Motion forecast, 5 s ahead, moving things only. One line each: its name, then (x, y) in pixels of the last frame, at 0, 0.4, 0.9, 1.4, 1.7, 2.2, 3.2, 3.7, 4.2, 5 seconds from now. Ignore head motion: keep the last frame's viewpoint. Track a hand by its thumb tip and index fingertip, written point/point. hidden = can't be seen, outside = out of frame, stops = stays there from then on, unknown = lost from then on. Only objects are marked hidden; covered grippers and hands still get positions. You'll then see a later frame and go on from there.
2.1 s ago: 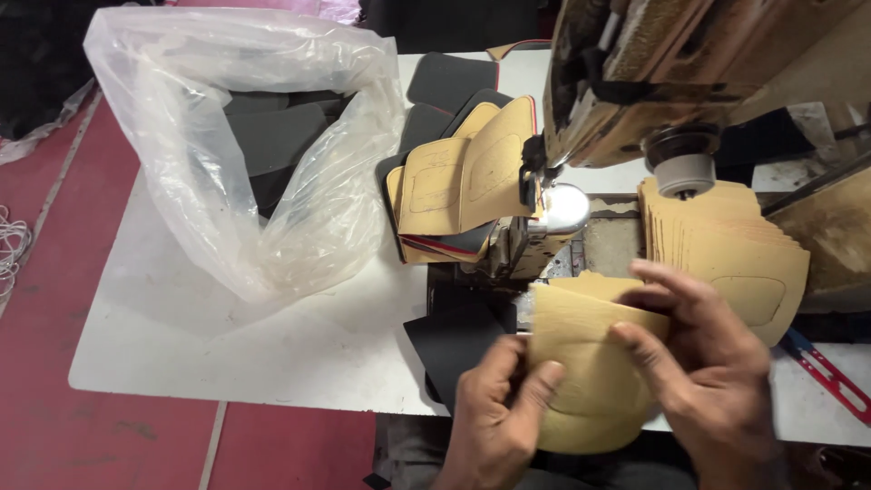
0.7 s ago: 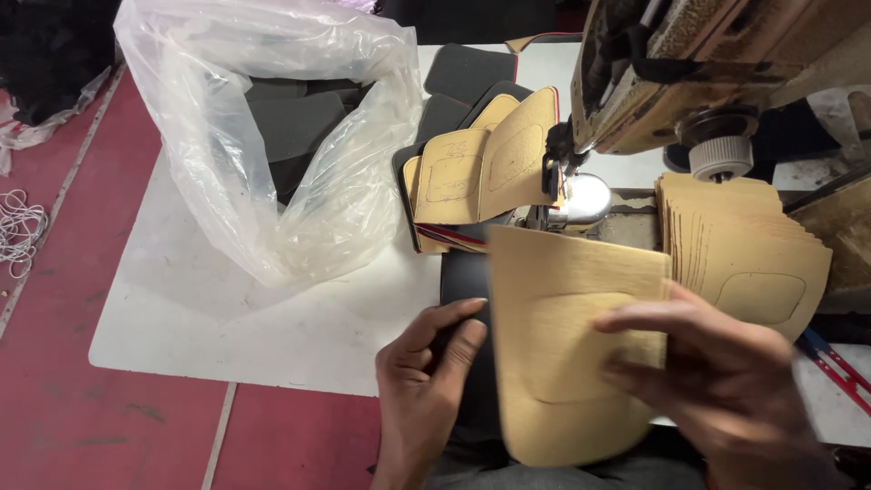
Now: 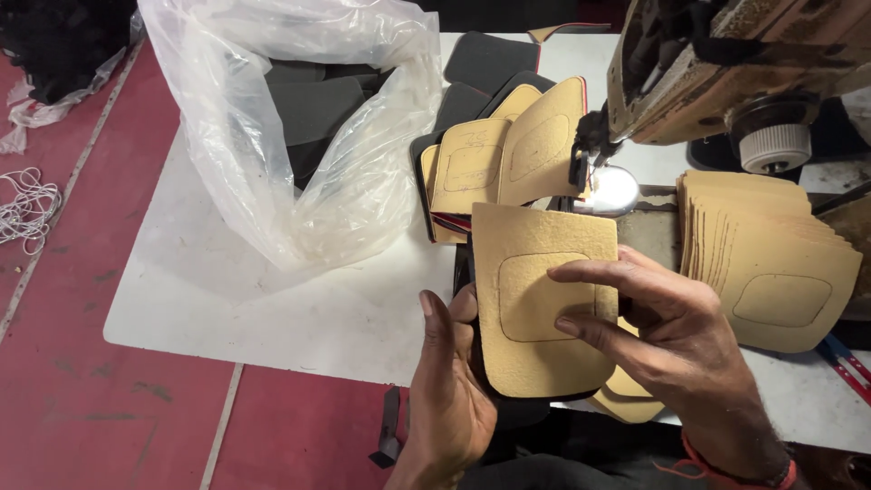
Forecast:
yellow leather piece with stitched outline: (544, 299) (544, 294) (508, 284) (512, 293) (520, 302) (528, 294) (527, 247) (528, 230) (525, 228) (521, 181)
black padded piece: (524, 399) (482, 368) hidden hidden hidden hidden hidden hidden hidden hidden
left hand: (421, 302)/(515, 269) (426, 294)/(523, 261) (504, 319)/(488, 269) (510, 334)/(459, 255) (532, 339)/(530, 300) (535, 325)/(535, 276) (525, 271)/(527, 213) (527, 257)/(527, 198) (526, 250)/(527, 189) (515, 244)/(528, 194)
right hand: (563, 337)/(552, 285) (562, 331)/(551, 280) (614, 301)/(596, 245) (589, 350)/(573, 319) (599, 361)/(584, 327) (604, 348)/(586, 319) (610, 232)/(586, 217) unknown

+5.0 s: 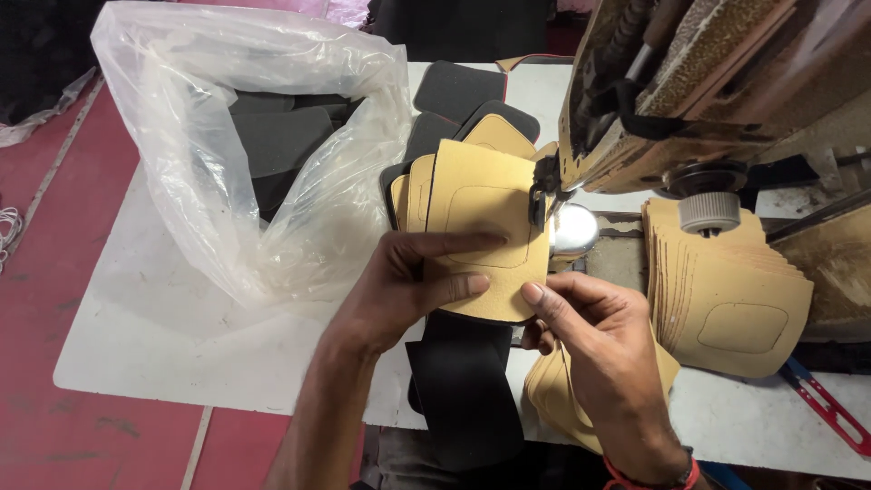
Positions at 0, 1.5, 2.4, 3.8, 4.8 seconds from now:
yellow leather piece with stitched outline: (487, 229) (462, 198) (471, 230) (485, 267) (497, 172)
black padded piece: hidden hidden (475, 290) (546, 324) hidden
left hand: (482, 290)/(494, 241) (495, 249)/(483, 211) (429, 258)/(413, 220) (499, 336)/(507, 296) (522, 249)/(517, 209)
right hand: (532, 294)/(519, 295) (546, 258)/(527, 269) (547, 276)/(526, 279) (539, 301)/(523, 299) (638, 285)/(626, 265)

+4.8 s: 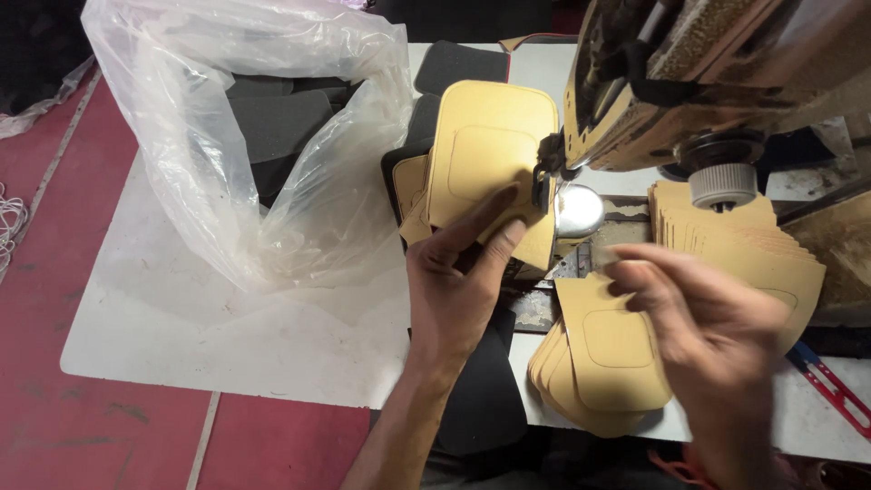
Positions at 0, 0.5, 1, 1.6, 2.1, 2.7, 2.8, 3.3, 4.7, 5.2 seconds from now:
yellow leather piece with stitched outline: (493, 157) (499, 116) (482, 170) stops
yellow leather piece with stitched outline: (612, 343) (612, 343) (612, 343) (618, 339) (672, 322) (521, 358) (514, 350) (493, 364) (492, 317) (491, 319)
black padded piece: (483, 395) (483, 395) (483, 395) (482, 381) (481, 381) (451, 386) (456, 438) (433, 394) hidden hidden
left hand: (517, 234)/(511, 193) (524, 183)/(518, 145) (514, 239)/(479, 178) (482, 372)/(433, 341) (460, 379)/(439, 366) (485, 396)/(484, 330) (459, 364)/(482, 323) (415, 328)/(482, 297) (477, 331)/(450, 284) (477, 329)/(437, 275)

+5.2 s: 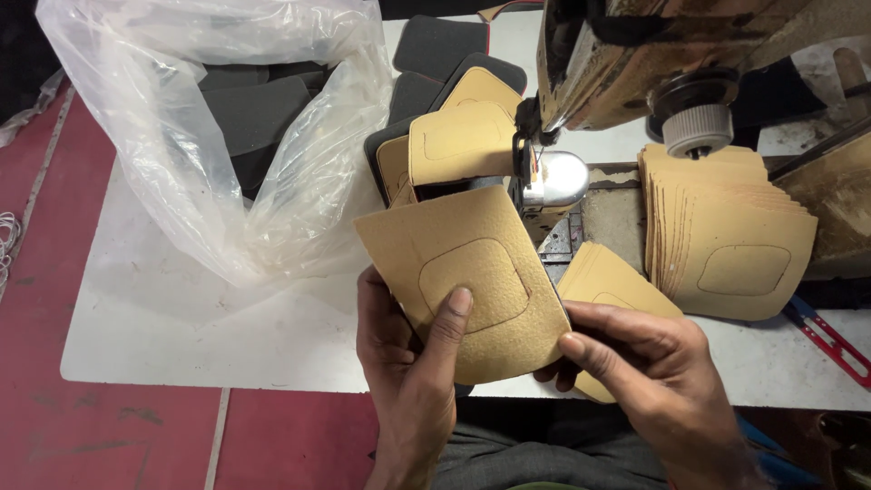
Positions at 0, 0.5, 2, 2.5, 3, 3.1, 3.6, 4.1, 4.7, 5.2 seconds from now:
yellow leather piece with stitched outline: (467, 286) (479, 285) (478, 251) (482, 235) (478, 232) (475, 233) (464, 207) (462, 172) (464, 142) (433, 151)
left hand: (463, 302)/(420, 251) (481, 304)/(485, 267) (483, 259)/(481, 203) (484, 247)/(484, 193) (480, 244)/(483, 189) (478, 241)/(480, 185) (467, 226)/(468, 166) (459, 233)/(472, 189) (467, 199)/(473, 153) (468, 200)/(456, 162)
right hand: (568, 354)/(544, 313) (573, 351)/(546, 318) (749, 230)/(731, 194) unknown

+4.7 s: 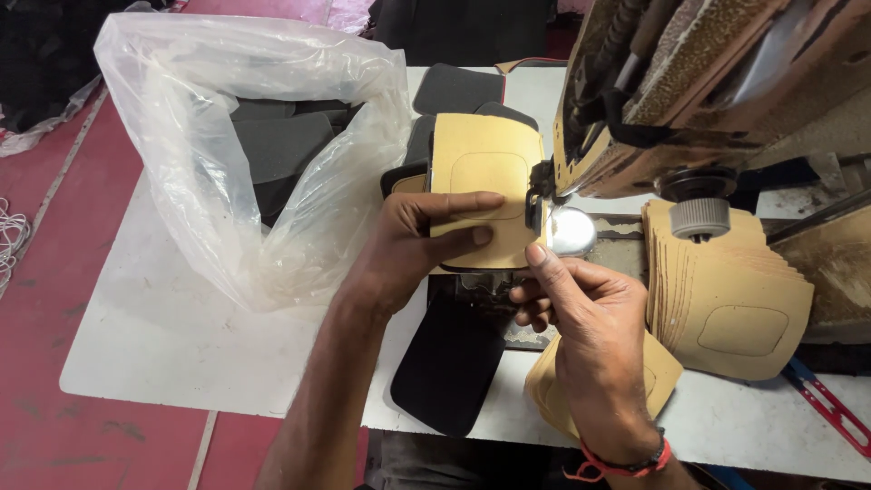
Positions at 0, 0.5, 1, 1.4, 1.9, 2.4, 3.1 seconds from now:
yellow leather piece with stitched outline: (487, 189) (459, 196) (457, 243) (463, 232) (459, 208) (463, 258) (487, 254)
left hand: (487, 242)/(495, 200) (488, 244)/(478, 206) (508, 285)/(492, 239) (418, 263)/(406, 229) (425, 243)/(417, 203) (476, 327)/(459, 276) (505, 331)/(498, 288)
right hand: (539, 254)/(520, 267) (538, 254)/(516, 270) (531, 303)/(517, 294) (548, 267)/(529, 272) (545, 252)/(527, 265) (525, 287)/(515, 272) (551, 267)/(532, 268)

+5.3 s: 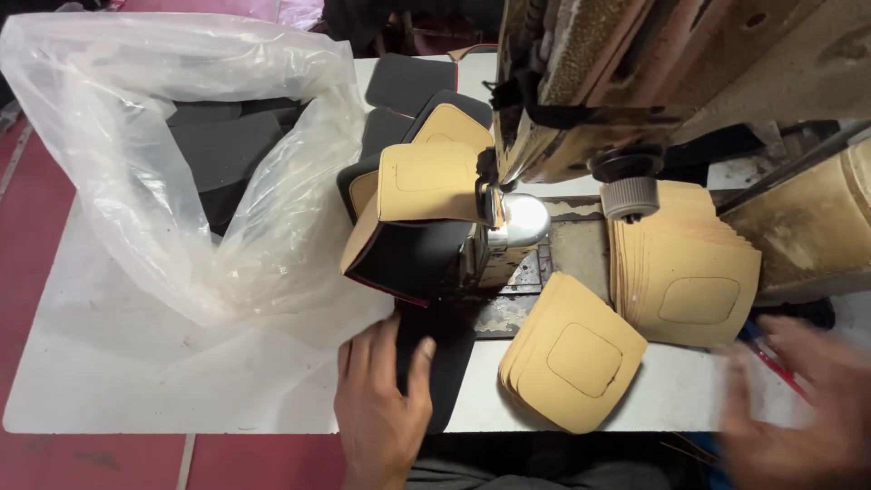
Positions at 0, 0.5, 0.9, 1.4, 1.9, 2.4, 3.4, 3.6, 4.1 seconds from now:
yellow leather piece with stitched outline: (581, 355) (588, 354) (607, 356) hidden (411, 418) (397, 426) (469, 368) (489, 377) (484, 339)
black padded piece: (438, 361) (433, 351) (400, 350) (463, 371) (483, 444) (422, 346) hidden hidden hidden
left hand: (428, 348)/(394, 317) (450, 372)/(391, 335) (390, 360)/(380, 357) (453, 395)/(455, 342) (359, 358)/(466, 313) (400, 350)/(461, 324) (462, 391)/(373, 300) (497, 394)/(493, 356) (484, 362)/(483, 309)
right hand: (757, 368)/(760, 372) (603, 372)/(647, 342) (632, 348)/(633, 330) (619, 393)/(647, 285) (509, 378)/(497, 322) (508, 385)/(498, 329) (553, 402)/(543, 375) (560, 403)/(551, 377) (546, 320)/(523, 312)

